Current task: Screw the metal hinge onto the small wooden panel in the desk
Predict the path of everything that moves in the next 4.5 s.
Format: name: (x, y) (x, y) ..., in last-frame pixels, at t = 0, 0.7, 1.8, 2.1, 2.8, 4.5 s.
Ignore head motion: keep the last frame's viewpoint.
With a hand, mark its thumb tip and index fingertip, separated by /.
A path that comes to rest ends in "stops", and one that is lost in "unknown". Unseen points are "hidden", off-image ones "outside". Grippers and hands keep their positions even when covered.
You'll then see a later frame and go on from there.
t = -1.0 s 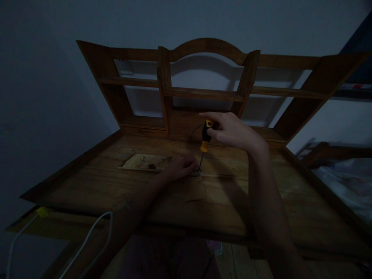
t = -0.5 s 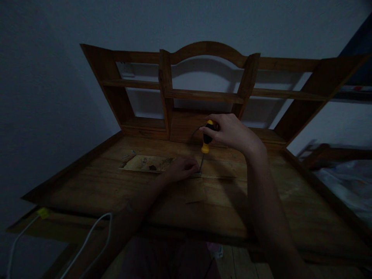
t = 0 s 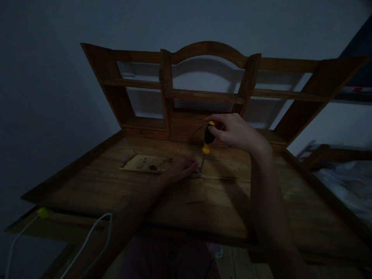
yellow and black screwdriver: (206, 146) (206, 147) (205, 146) (204, 145) (204, 145) (201, 168)
right hand: (210, 128)/(204, 123) (209, 128)/(201, 121) (203, 128)/(200, 123) (201, 133)/(198, 121) (203, 138)/(197, 123) (202, 188)/(202, 172)

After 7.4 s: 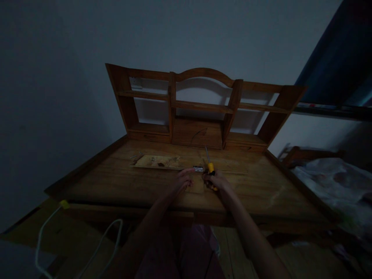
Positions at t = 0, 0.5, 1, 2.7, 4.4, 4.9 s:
yellow and black screwdriver: (210, 167) (211, 170) (218, 176) (210, 172) (210, 167) (210, 168)
right hand: (201, 175)/(202, 175) (204, 179)/(206, 178) (208, 189)/(212, 182) (205, 186)/(205, 169) (202, 173)/(207, 174) (203, 174)/(207, 173)

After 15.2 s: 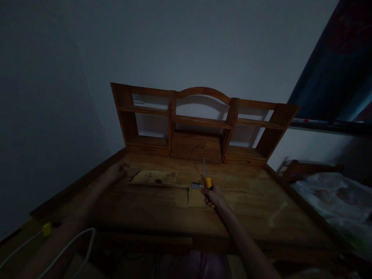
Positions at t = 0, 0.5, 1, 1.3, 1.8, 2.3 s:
small metal screw: hidden hidden (186, 159) (194, 181) (194, 183) (195, 184)

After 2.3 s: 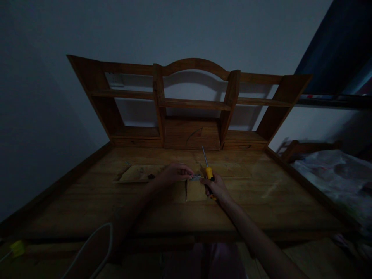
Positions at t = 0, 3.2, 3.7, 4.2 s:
yellow and black screwdriver: (209, 173) (213, 173) (206, 131) (204, 146)
left hand: (193, 178)/(194, 176) (195, 180)/(188, 187) stops
right hand: (200, 179)/(205, 177) (206, 175)/(209, 178) (211, 134)/(210, 127) (207, 144)/(208, 131)

